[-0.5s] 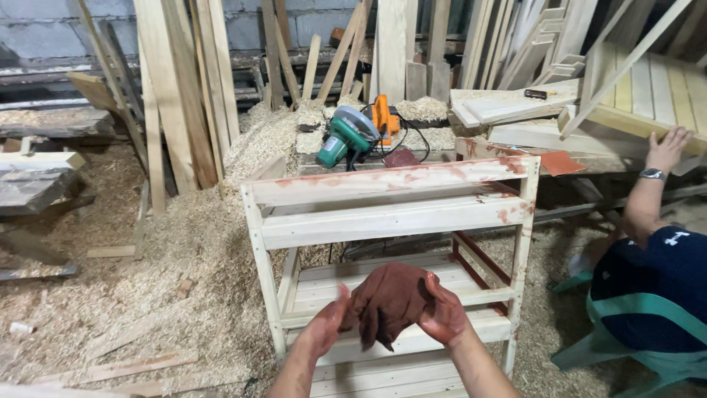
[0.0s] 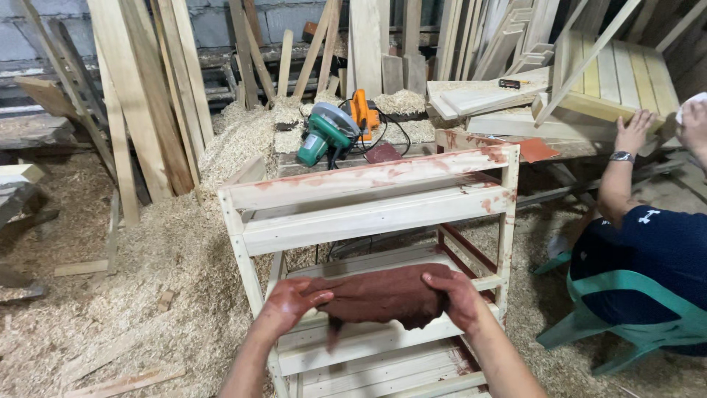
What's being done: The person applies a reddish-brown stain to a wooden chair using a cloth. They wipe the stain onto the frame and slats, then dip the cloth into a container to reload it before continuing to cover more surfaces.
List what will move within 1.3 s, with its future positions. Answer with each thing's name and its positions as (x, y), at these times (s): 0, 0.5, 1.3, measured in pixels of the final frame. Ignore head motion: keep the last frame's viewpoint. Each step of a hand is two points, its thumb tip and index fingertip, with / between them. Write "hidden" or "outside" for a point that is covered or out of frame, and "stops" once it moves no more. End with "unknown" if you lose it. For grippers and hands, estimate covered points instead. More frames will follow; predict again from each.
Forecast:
reddish-brown stained cloth: (381, 297) (366, 286) (442, 259)
left hand: (331, 296)/(327, 285) (303, 255)/(293, 252) (408, 254)/(418, 243)
right hand: (427, 277)/(420, 271) (427, 265)/(434, 253) (473, 233)/(461, 219)

